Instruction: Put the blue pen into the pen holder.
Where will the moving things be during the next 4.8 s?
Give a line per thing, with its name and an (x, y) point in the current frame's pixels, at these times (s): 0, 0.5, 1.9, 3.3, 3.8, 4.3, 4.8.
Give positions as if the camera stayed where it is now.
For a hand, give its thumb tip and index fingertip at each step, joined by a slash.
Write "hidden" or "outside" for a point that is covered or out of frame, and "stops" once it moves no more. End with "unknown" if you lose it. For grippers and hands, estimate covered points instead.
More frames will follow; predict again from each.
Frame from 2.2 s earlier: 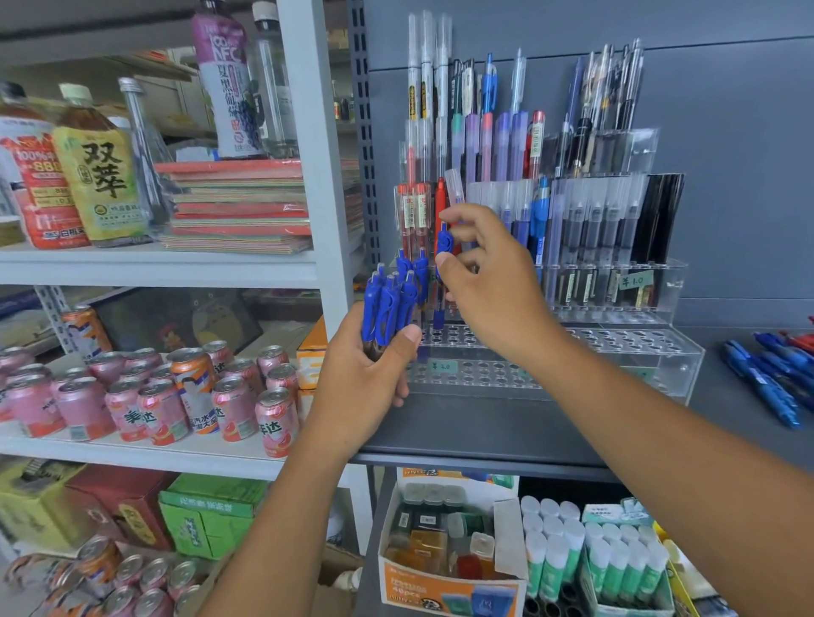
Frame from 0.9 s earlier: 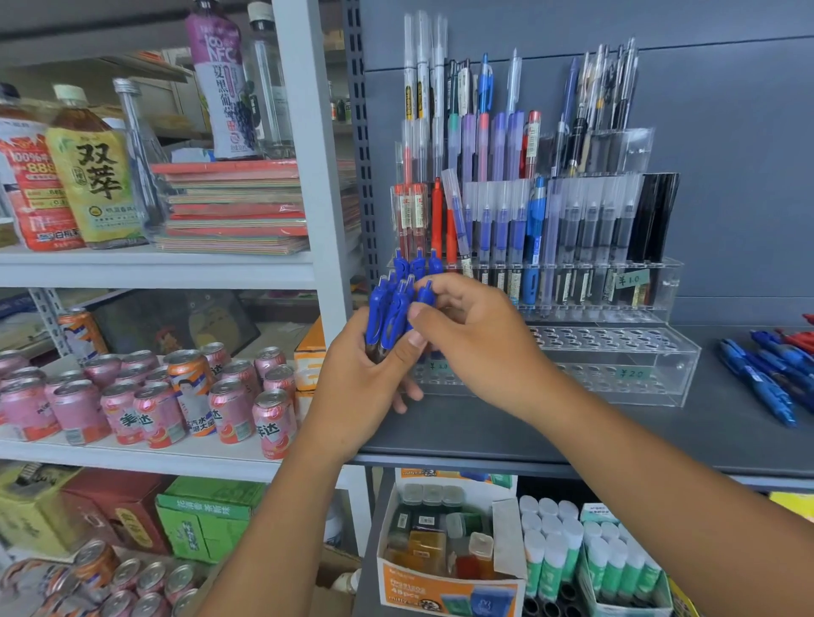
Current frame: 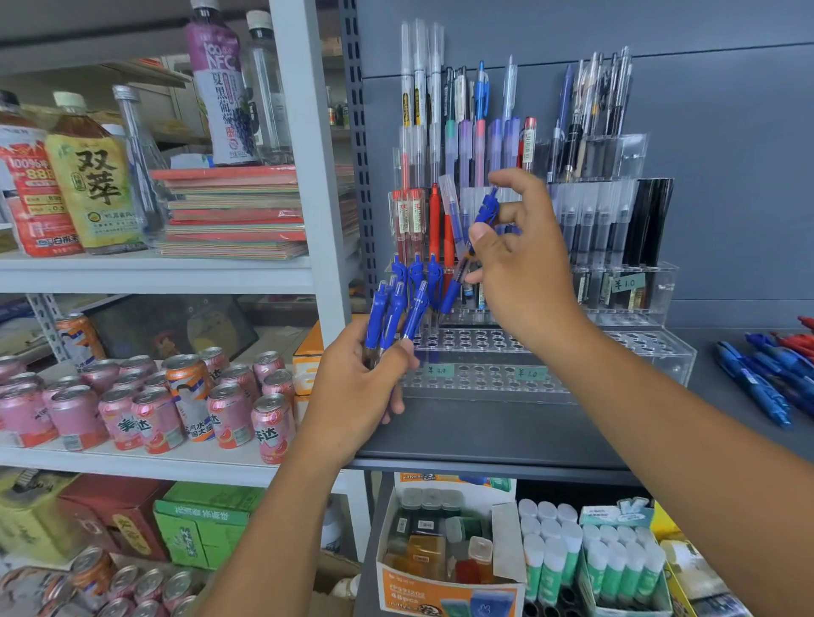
bunch of dark blue pens: (388, 333) (368, 334) (371, 337) (420, 319) (402, 318) stops
dark blue click pen: (466, 258) (458, 274) hidden hidden (450, 314) stops
dark blue click pen: hidden (397, 334) (411, 332) (489, 258) (478, 268) (466, 295) (466, 310)
left hand: (404, 340)/(405, 330) (404, 335)/(394, 318) (410, 341)/(414, 322) (431, 324)/(436, 341) (409, 322)/(424, 323) stops
right hand: (480, 224)/(488, 174) (461, 242)/(458, 192) (417, 305)/(413, 264) (498, 217)/(508, 176) (480, 229)/(481, 189) (462, 267)/(458, 229) (465, 275)/(458, 240)

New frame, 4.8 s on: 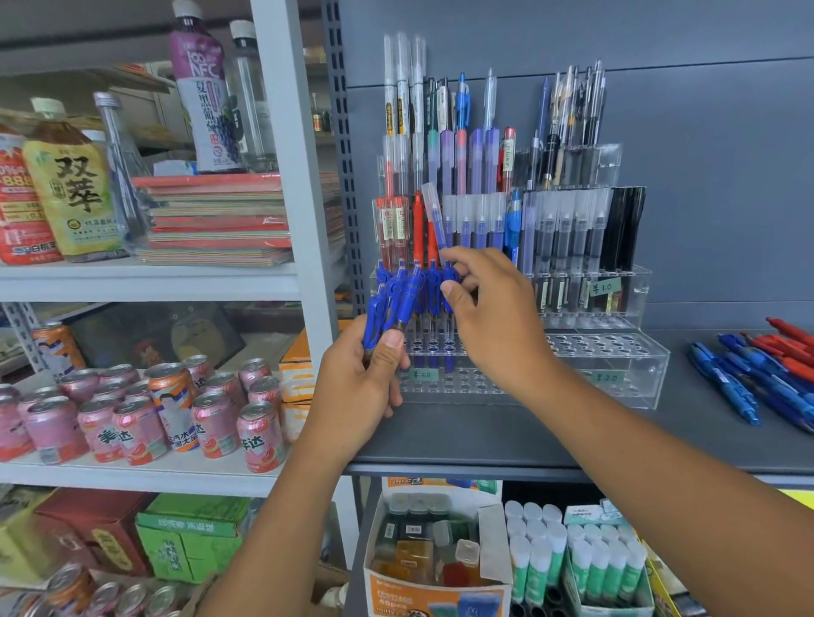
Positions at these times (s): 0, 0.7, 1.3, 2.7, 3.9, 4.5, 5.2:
dark blue click pen: hidden (405, 323) (460, 269) (464, 315) stops
dark blue click pen: hidden hidden hidden hidden (483, 267) (493, 275) (481, 315)
left hand: (396, 327)/(408, 333) (399, 327)/(412, 317) (378, 329)/(404, 327) (381, 335)/(395, 340) (401, 334)/(410, 352) (396, 331)/(411, 355) (391, 329)/(407, 350)
right hand: (448, 281)/(441, 246) (414, 292)/(409, 261) (481, 223)/(486, 186) (466, 270)/(461, 251) (495, 223)/(504, 186) (495, 237)/(504, 200) (485, 285)/(482, 248)

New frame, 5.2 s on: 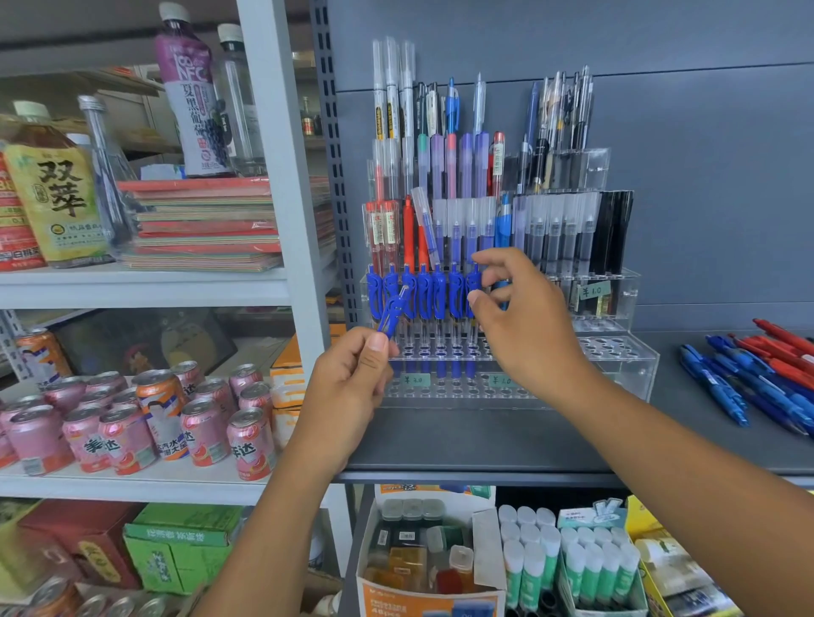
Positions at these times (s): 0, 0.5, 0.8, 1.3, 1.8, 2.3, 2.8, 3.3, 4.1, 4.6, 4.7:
dark blue click pen: (385, 333) (391, 336) (403, 322) (503, 247) (510, 271) (489, 308) (489, 305) (488, 304) (489, 319) stops
left hand: (381, 334)/(398, 355) (402, 338)/(406, 368) (415, 348)/(404, 368) (411, 352)/(392, 380) (418, 356)/(397, 381) (418, 360)/(391, 377) (417, 360)/(391, 377) (415, 356)/(391, 378) (408, 339)/(391, 364) (564, 345)/(550, 340) (616, 343)/(601, 323)
right hand: (476, 289)/(472, 252) (391, 320)/(386, 292) (417, 284)/(431, 254) (517, 199)/(541, 163) (516, 216)/(516, 186) (488, 268)/(475, 243) (485, 279)/(483, 236) (485, 285)/(480, 241) (511, 293)/(494, 255) (632, 318)/(613, 293) (671, 321)/(654, 293)

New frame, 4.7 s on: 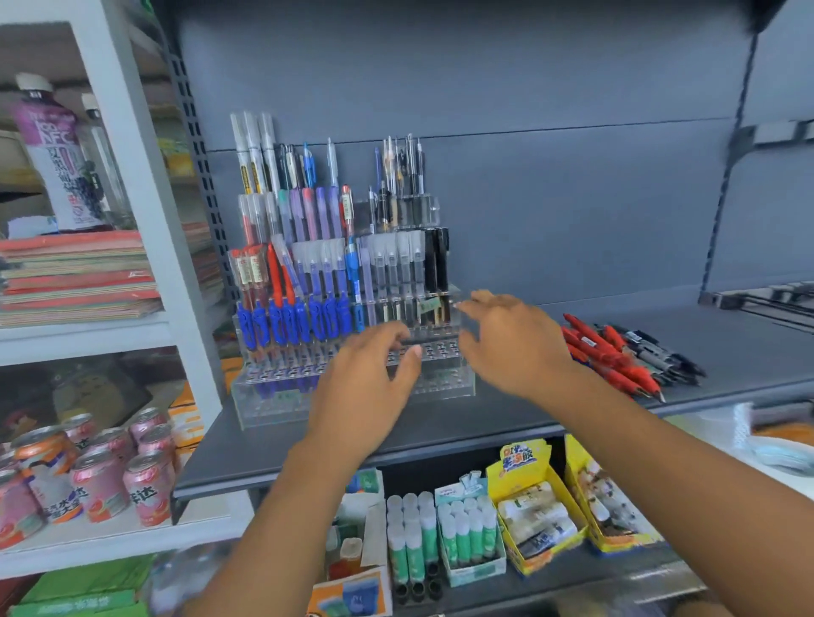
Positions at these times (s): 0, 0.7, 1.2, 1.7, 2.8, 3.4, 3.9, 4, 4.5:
bunch of light blue pens: (548, 362) (548, 362) (535, 377) (528, 376) (511, 336) (443, 323) (348, 330) (327, 334) (305, 364)
dark blue click pen: hidden hidden hidden hidden hidden hidden (359, 330) (337, 331) (317, 358)
left hand: (417, 346)/(412, 332) (573, 357)/(536, 338) (581, 350)/(553, 358) (564, 356)/(554, 363) (543, 342)/(541, 336) (472, 335)/(486, 336) (372, 329)/(368, 337) (351, 337)/(344, 334) (327, 357)/(317, 355)
right hand: (464, 324)/(461, 304) (602, 332)/(601, 335) (605, 322)/(602, 323) (610, 318)/(605, 318) (587, 307)/(574, 290) (463, 274)/(443, 255) (392, 280)/(373, 274) (380, 287)/(364, 285) (360, 315)/(343, 311)

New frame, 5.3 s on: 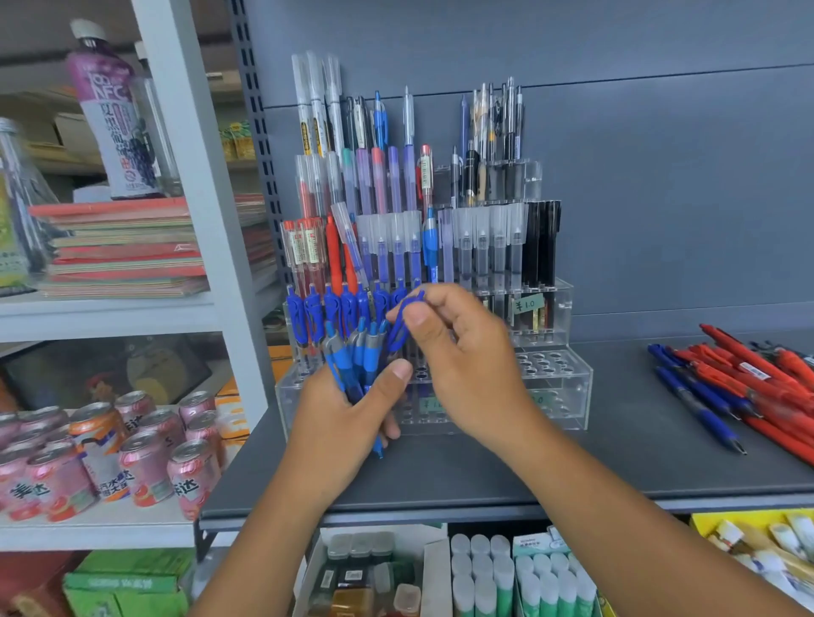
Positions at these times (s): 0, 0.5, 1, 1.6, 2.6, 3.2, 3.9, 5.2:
bunch of light blue pens: (355, 375) (358, 370) (354, 368) (354, 361) (362, 362) (359, 367) (351, 362) (354, 358)
dark blue click pen: (393, 352) (449, 243) (442, 277) (443, 297) (437, 332) stops
light blue pen with grey band: hidden hidden hidden hidden hidden (383, 354) (460, 284) (459, 297)
left hand: (408, 357)/(401, 380) (395, 365)/(392, 374) (381, 371)/(375, 370) (378, 360)/(377, 362) (388, 359)/(390, 371) (397, 363)/(398, 366) (374, 359)/(379, 365) (383, 353)/(384, 360)
right hand: (407, 300)/(401, 316) (473, 187)/(466, 156) (453, 225)/(453, 187) (449, 257)/(444, 215) (431, 283)/(420, 278) (384, 333)/(385, 352) (481, 228)/(463, 212) (461, 250)/(455, 220)

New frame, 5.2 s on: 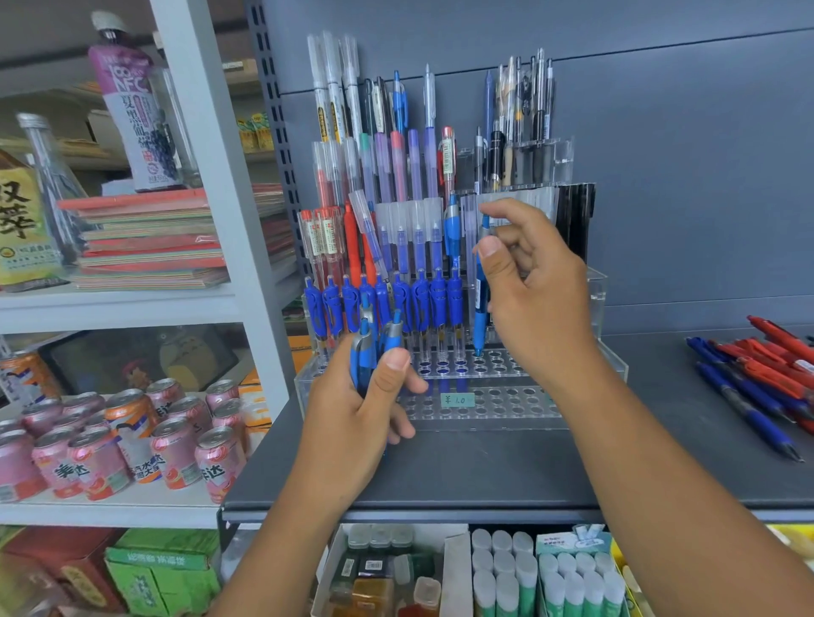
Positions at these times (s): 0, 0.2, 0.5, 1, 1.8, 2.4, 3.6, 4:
bunch of light blue pens: (373, 351) (374, 351) (375, 352) (385, 359) (355, 353) (375, 355) (388, 356) (389, 358)
light blue pen with grey band: (482, 288) (476, 310) (475, 329) (476, 333) (479, 323) stops
light blue pen with grey band: hidden hidden hidden hidden (400, 375) (495, 322) (533, 262) (509, 287)
left hand: (402, 347)/(404, 353) (401, 347)/(403, 359) (400, 347)/(404, 357) (417, 347)/(403, 397) (391, 342)/(393, 366) (419, 346)/(403, 364) (398, 371)/(415, 358) (401, 370)/(415, 361)
right hand: (486, 237)/(479, 205) (476, 261)/(464, 239) (475, 278)/(462, 280) (493, 291)/(472, 290) (389, 376)/(398, 360) (511, 253)/(474, 236) (541, 232)/(573, 163) (504, 266)/(508, 200)

